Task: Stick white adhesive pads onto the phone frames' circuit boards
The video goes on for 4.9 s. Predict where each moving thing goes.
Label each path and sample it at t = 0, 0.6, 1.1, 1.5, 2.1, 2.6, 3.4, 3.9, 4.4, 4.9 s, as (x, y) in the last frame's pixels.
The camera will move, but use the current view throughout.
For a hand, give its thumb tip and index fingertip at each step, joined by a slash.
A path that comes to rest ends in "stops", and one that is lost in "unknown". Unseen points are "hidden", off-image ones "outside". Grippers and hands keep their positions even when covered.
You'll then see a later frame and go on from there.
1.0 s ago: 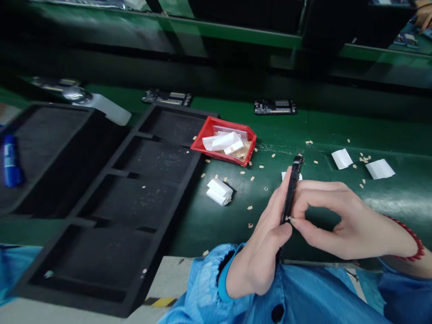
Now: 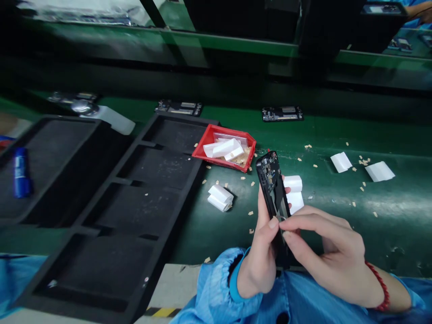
black phone frame: (277, 207) (272, 206) (280, 205) (291, 215) (313, 237) (310, 214) (387, 125) stops
black phone frame: (282, 113) (282, 113) (282, 113) (282, 113) (282, 113) (282, 113) (310, 114) (270, 179) (266, 186) (266, 191)
left hand: (268, 212)/(274, 176) (268, 231)/(279, 184) (274, 236)/(286, 183) unknown
right hand: (288, 235)/(279, 235) (280, 231)/(273, 237) (277, 232)/(278, 235) (308, 224)/(321, 189) (313, 193)/(315, 154) (315, 168)/(315, 145) (310, 106)/(311, 100) (272, 195)/(278, 168) (267, 195)/(257, 199) (269, 194)/(268, 202)

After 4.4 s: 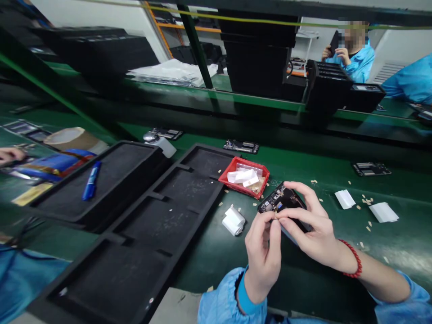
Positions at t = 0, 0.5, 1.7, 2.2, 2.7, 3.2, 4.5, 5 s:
black phone frame: (283, 207) (282, 210) (260, 239) (272, 242) (275, 242) (279, 243) (274, 231) (322, 146)
left hand: (274, 222)/(281, 216) (274, 221)/(281, 216) (263, 227)/(256, 208) (269, 235)/(258, 214) (270, 237)/(258, 216) (271, 233)/(262, 215) (266, 210)/(257, 195) (266, 202)/(266, 192)
right hand: (282, 217)/(275, 218) (285, 215)/(283, 222) (279, 219)/(279, 223) (279, 231)/(278, 235) (280, 230)/(279, 234) (279, 228)/(277, 233) (284, 224)/(289, 195) (311, 146)/(313, 140)

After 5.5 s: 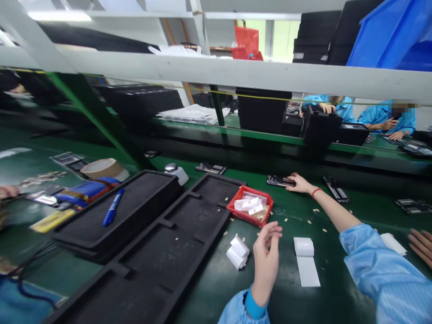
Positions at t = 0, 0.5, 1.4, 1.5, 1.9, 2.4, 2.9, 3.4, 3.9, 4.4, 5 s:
black phone frame: (281, 181) (288, 190) (266, 236) (264, 238) (264, 235) (276, 256) (269, 262) (277, 253) (283, 252) stops
left hand: (276, 231)/(276, 225) (274, 225)/(270, 218) (272, 235)/(275, 232) (272, 235)/(275, 232) (272, 236)/(277, 232) (271, 230)/(273, 239) (269, 229)/(266, 244) (268, 230)/(265, 251) (275, 243)/(272, 263) (275, 246)/(266, 223) (276, 246)/(266, 224)
right hand: (287, 183)/(287, 178) (292, 197)/(293, 189) (276, 230)/(273, 227) (276, 232)/(273, 227) (274, 232)/(275, 229) (259, 200)/(261, 206) (247, 200)/(255, 201) (283, 219)/(283, 224) (283, 241)/(283, 245) stops

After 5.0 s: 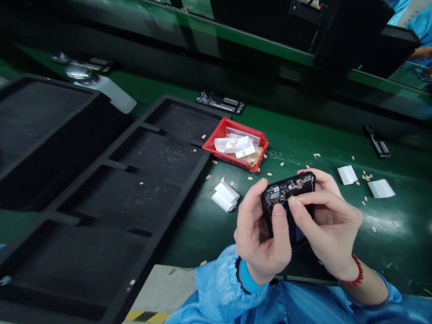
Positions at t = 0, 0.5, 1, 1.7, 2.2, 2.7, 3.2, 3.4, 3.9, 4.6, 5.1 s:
black phone frame: (290, 212) (290, 212) (289, 212) (288, 213) (289, 214) (289, 215) (313, 184) (349, 117) (371, 129) stops
black phone frame: (220, 102) (220, 102) (220, 102) (220, 102) (220, 102) (220, 102) (220, 102) (220, 102) (255, 108) (283, 182) (282, 180)
left hand: (277, 205)/(265, 179) (282, 202)/(267, 179) (282, 201)/(267, 179) (280, 200)/(266, 178) (282, 198)/(269, 177) (268, 198)/(267, 170) (267, 182)/(253, 158) (267, 181)/(264, 164) (272, 183)/(271, 172) (272, 182)/(259, 165) (266, 191)/(273, 185)
right hand: (288, 201)/(292, 205) (290, 201)/(292, 206) (289, 201)/(290, 205) (292, 202)/(295, 195) (291, 197)/(296, 191) (291, 191)/(297, 183) (311, 172)/(322, 145) (337, 106)/(338, 97) (262, 110)/(264, 103) (283, 187)/(287, 176) (278, 190)/(270, 192)

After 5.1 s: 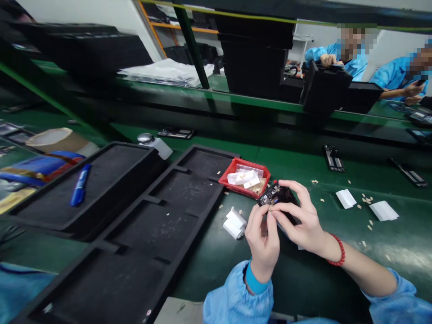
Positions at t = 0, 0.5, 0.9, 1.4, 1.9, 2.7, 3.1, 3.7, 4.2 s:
black phone frame: (281, 203) (281, 208) (281, 217) (286, 226) (277, 221) (288, 224) stops
left hand: (268, 213)/(273, 208) (270, 215)/(277, 209) (267, 210)/(275, 208) (269, 204)/(267, 215) (274, 206)/(265, 193) (278, 221)/(268, 200) (279, 222)/(270, 202) (283, 218)/(267, 201) (281, 217)/(266, 200)
right hand: (276, 211)/(269, 212) (276, 206)/(275, 208) (284, 195)/(286, 201) (248, 169)/(249, 171) (299, 188)/(296, 189) (290, 215)/(288, 219) (291, 215)/(290, 219) (290, 216)/(289, 219) (293, 216)/(293, 214)

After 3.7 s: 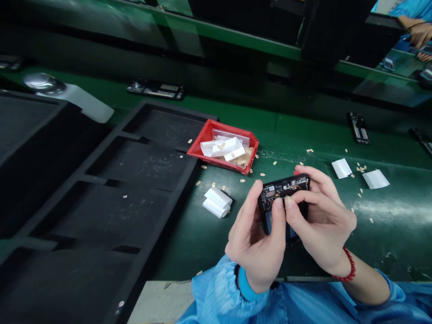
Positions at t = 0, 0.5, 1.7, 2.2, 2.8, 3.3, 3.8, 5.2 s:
black phone frame: (286, 211) (285, 211) (257, 212) (270, 206) (282, 201) (289, 207) (290, 202) (290, 200)
white adhesive pad sheet: hidden hidden (297, 202) (322, 235) (318, 222) (320, 221) (313, 217) (308, 221)
left hand: (276, 201)/(254, 182) (274, 200)/(254, 181) (252, 194)/(256, 187) (274, 191)/(276, 185) (299, 203)/(297, 197) (301, 202)/(301, 202) stops
right hand: (286, 200)/(286, 206) (290, 200)/(291, 200) (303, 194)/(302, 187) (340, 209)/(332, 201) (298, 206)/(298, 200) (309, 206)/(306, 198) (309, 201)/(308, 205) (310, 201)/(308, 198)

